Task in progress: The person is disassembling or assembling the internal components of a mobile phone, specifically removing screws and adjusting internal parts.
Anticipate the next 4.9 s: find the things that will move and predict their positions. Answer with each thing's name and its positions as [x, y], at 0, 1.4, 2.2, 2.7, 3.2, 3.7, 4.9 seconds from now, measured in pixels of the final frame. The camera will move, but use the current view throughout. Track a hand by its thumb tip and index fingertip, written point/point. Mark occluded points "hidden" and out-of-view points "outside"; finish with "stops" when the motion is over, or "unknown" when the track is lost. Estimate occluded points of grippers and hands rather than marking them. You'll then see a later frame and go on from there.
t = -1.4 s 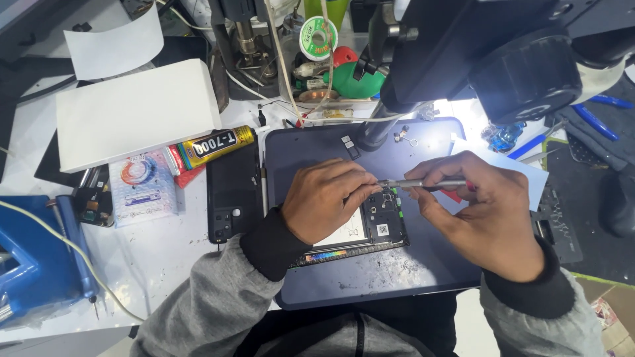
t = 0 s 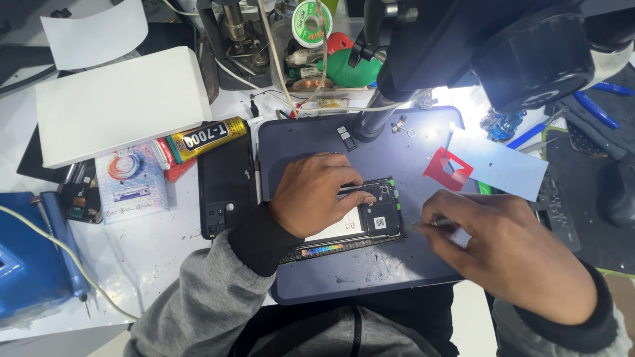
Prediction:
silver precision screwdriver with red cap: [437, 226] hidden [518, 170] [470, 134] [470, 143] stops
opened smartphone with white battery: [342, 220] [346, 217] [352, 226] [311, 193] [381, 247] [362, 248] [360, 244]
left hand: [374, 197]/[356, 190] [365, 230]/[347, 186] [363, 244]/[348, 192] [333, 183]/[321, 146] [203, 160]/[217, 159] [248, 177]/[241, 171] [309, 178]/[305, 184]
right hand: [424, 232]/[429, 220] [424, 224]/[413, 190] [516, 167]/[505, 163] [464, 148]/[469, 148] [404, 259]/[387, 207] [376, 243]/[367, 198] [343, 172]/[339, 162]

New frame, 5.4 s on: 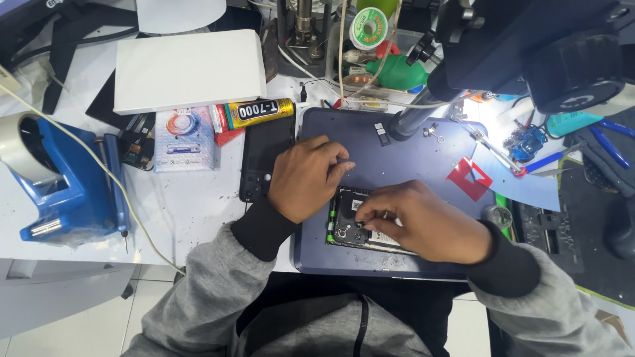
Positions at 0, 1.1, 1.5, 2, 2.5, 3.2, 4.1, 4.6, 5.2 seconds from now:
left hand: [347, 166]/[345, 161] [367, 217]/[365, 213] [366, 217]/[364, 212] [365, 216]/[361, 215] [363, 215]/[359, 214] [361, 216]/[360, 215] [365, 212]/[364, 211] [366, 218]/[369, 212] [361, 217]/[364, 215]
right hand: [369, 221]/[358, 222] [371, 250]/[366, 225] [366, 252]/[363, 226] [367, 249]/[367, 231] [365, 249]/[367, 222] [367, 248]/[364, 232] [371, 247]/[369, 225] [370, 250]/[376, 224] [372, 248]/[370, 233]

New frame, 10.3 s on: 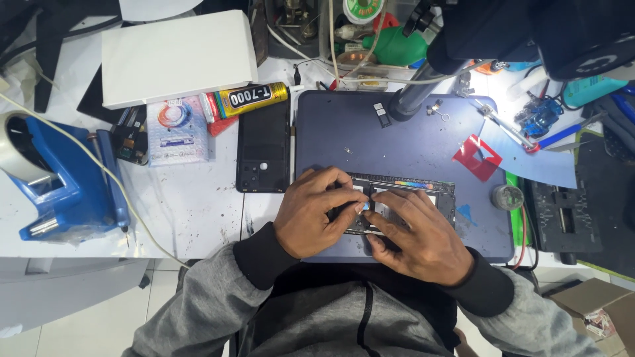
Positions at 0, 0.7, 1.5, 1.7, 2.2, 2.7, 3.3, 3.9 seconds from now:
tiny metal connector bracket: hidden hidden hidden [369, 132] [380, 140] [360, 206] [356, 210] [382, 140]
left hand: [361, 202]/[365, 201] [332, 108]/[333, 109] [354, 115]/[351, 123] [364, 127]/[367, 134] [373, 136]/[376, 139] [374, 130]/[372, 137] [376, 138]/[372, 143] [373, 140]/[379, 140]
right hand: [373, 231]/[369, 219] [375, 185]/[371, 169] [374, 137]/[372, 138] [379, 134]/[377, 132] [379, 144]/[384, 146] [376, 209]/[366, 217] [371, 208]/[366, 215] [394, 145]/[390, 148]

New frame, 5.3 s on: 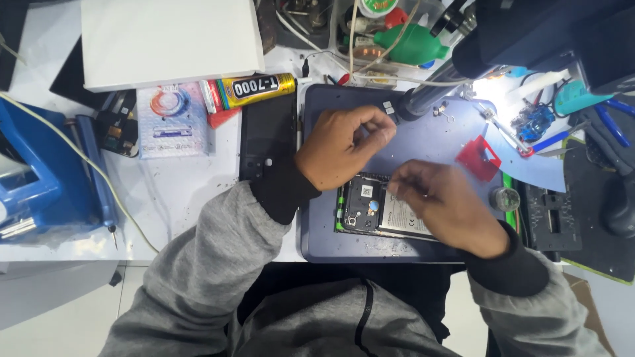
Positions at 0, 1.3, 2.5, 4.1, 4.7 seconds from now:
silver precision screwdriver with red cap: [508, 135] [508, 135] [508, 135] [519, 144] [528, 154]
left hand: [390, 131]/[394, 127] [389, 147]/[393, 144] [397, 143]/[389, 143] [282, 130]/[285, 136] [277, 129]/[277, 136]
right hand: [397, 191]/[388, 192] [384, 206]/[382, 214] [409, 222]/[406, 210] [543, 132]/[540, 145] [542, 143]/[537, 143]

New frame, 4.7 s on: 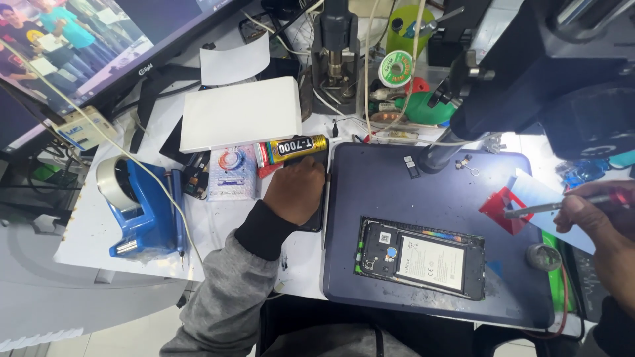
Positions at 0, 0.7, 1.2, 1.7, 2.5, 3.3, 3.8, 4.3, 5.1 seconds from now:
silver precision screwdriver with red cap: [556, 206] [540, 208] [528, 205] [500, 204] [489, 210] [484, 216] [408, 270] [405, 261] [396, 261]
left hand: [313, 177]/[313, 182] [421, 189]/[411, 181] [419, 184]/[433, 179] [419, 185]/[433, 178] [417, 189]/[432, 184] [419, 195]/[436, 191] [414, 263]/[409, 232] [411, 258]/[409, 231] [411, 259]/[410, 231]
right hand: [569, 196]/[567, 196] [536, 201]/[539, 200] [502, 207]/[529, 207] [482, 207]/[508, 206] [483, 211]/[500, 214] [468, 213]/[491, 212] [431, 281]/[436, 280] [424, 268]/[426, 263] [397, 273]/[410, 259]

